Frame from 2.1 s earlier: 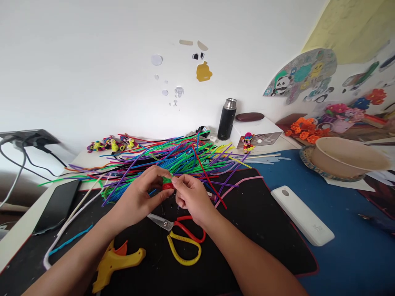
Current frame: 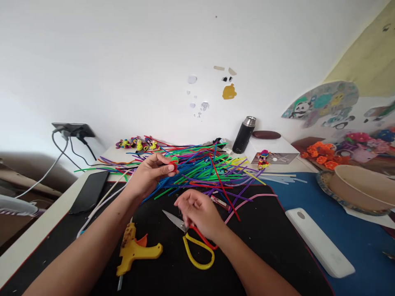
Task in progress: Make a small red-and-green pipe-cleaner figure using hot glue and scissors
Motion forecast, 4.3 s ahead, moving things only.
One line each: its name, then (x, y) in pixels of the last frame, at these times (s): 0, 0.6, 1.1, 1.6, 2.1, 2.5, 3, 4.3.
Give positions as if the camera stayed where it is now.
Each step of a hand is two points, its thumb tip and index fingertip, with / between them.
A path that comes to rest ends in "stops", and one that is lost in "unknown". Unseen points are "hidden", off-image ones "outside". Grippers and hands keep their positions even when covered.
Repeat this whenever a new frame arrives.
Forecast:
red-and-green pipe-cleaner figure: (173, 164) (159, 157) (142, 149) (137, 147) (153, 152) (163, 159) (167, 163) (168, 164)
yellow hot glue gun: (133, 251) (132, 249) (135, 247) (165, 205) (186, 164) (190, 172) stops
left hand: (175, 166)/(166, 164) (156, 159)/(150, 159) (139, 151)/(136, 153) (134, 148)/(131, 150) (153, 157)/(145, 156) (165, 164)/(157, 163) (171, 169)/(162, 167) (173, 169)/(164, 169)
right hand: (178, 199)/(177, 206) (133, 284)/(147, 244) (138, 262)/(145, 241) (157, 213)/(160, 217) (183, 164)/(177, 178) (186, 170)/(182, 186) (187, 171)/(183, 186) (186, 174)/(189, 196)

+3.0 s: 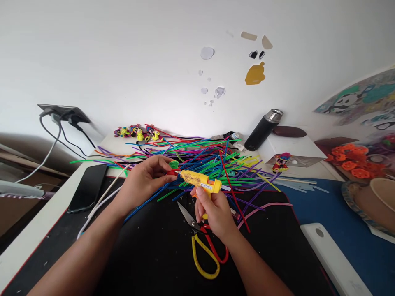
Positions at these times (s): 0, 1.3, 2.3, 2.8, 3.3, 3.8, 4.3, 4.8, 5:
right hand: (198, 186)/(190, 197) (196, 188)/(197, 210) (198, 187)/(200, 211) (198, 187)/(200, 211) (197, 188)/(200, 212) (197, 187)/(202, 214) (198, 187)/(202, 212) (197, 188)/(202, 215) (198, 187)/(203, 215)

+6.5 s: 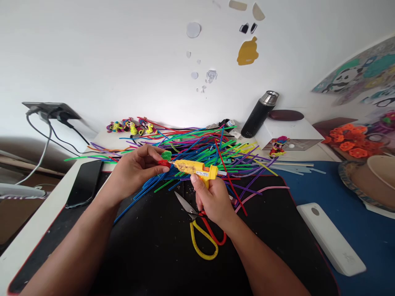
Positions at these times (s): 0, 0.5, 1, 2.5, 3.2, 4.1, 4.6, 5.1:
red-and-green pipe-cleaner figure: (165, 160) (165, 159) (165, 159) (171, 164) (181, 175) stops
yellow hot glue gun: (197, 169) (197, 170) (197, 169) (150, 244) stops
left hand: (171, 169)/(158, 163) (169, 169)/(157, 163) (168, 169)/(157, 163) (174, 173)/(163, 167) (183, 182)/(178, 182) (185, 184)/(189, 170) stops
right hand: (190, 174)/(200, 201) (192, 174)/(200, 202) (190, 174)/(198, 200) (155, 220)/(159, 216) (184, 181)/(185, 180) (187, 179)/(186, 181) stops

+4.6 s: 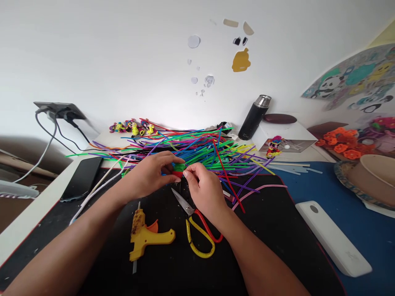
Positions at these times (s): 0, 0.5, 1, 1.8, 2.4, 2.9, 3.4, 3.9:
red-and-green pipe-cleaner figure: (178, 170) (179, 169) (180, 167) (182, 168) (188, 167) (188, 165) (190, 164) (185, 162)
left hand: (181, 177)/(185, 165) (184, 175)/(185, 163) (186, 175)/(184, 160) (187, 178)/(186, 160) (188, 177)/(189, 159) (191, 176)/(189, 152) (189, 167)/(189, 161) (186, 163)/(184, 157)
right hand: (186, 171)/(185, 174) (186, 170)/(185, 173) (185, 168)/(187, 174) (186, 165)/(185, 170) (190, 165)/(186, 170) (189, 162)/(197, 173) (189, 162)/(195, 171) (188, 163)/(189, 167)

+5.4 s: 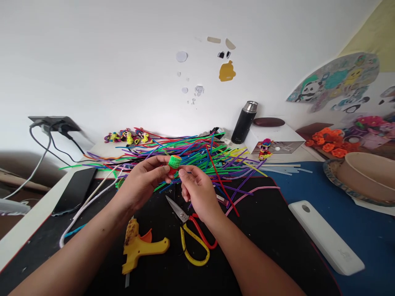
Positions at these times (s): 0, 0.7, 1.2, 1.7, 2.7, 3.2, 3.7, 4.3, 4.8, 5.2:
left hand: (173, 167)/(172, 162) (181, 170)/(178, 166) (182, 172)/(179, 167) (182, 174)/(179, 168) (179, 176)/(179, 167) (176, 170)/(177, 164) (174, 172)/(178, 167) (174, 172)/(178, 163) stops
right hand: (177, 168)/(178, 172) (174, 172)/(176, 172) (175, 173)/(178, 174) (176, 173)/(179, 175) (175, 175)/(174, 177) (172, 174)/(170, 171) (165, 179)/(166, 182) (180, 166)/(181, 176) stops

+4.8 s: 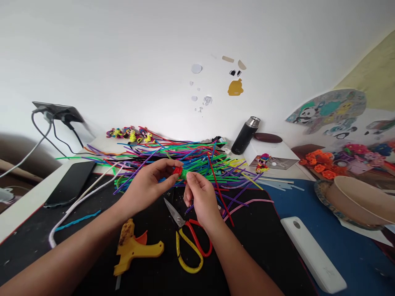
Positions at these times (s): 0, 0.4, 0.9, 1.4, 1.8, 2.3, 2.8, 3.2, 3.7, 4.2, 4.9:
left hand: (180, 176)/(182, 167) (180, 175)/(182, 167) (183, 175)/(182, 165) (180, 175)/(182, 165) (180, 175)/(181, 165) (178, 178)/(184, 168) (179, 177)/(174, 144) (180, 175)/(171, 143) (180, 177)/(175, 146) (179, 178)/(177, 147) (182, 175)/(178, 168)
right hand: (186, 170)/(184, 182) (186, 171)/(183, 182) (186, 171)/(183, 180) (186, 171)/(183, 180) (186, 171)/(182, 178) (187, 170)/(182, 178) (188, 169)/(182, 176) (196, 167)/(189, 169) (185, 174)/(179, 171) (183, 176)/(177, 172) (188, 173)/(183, 171)

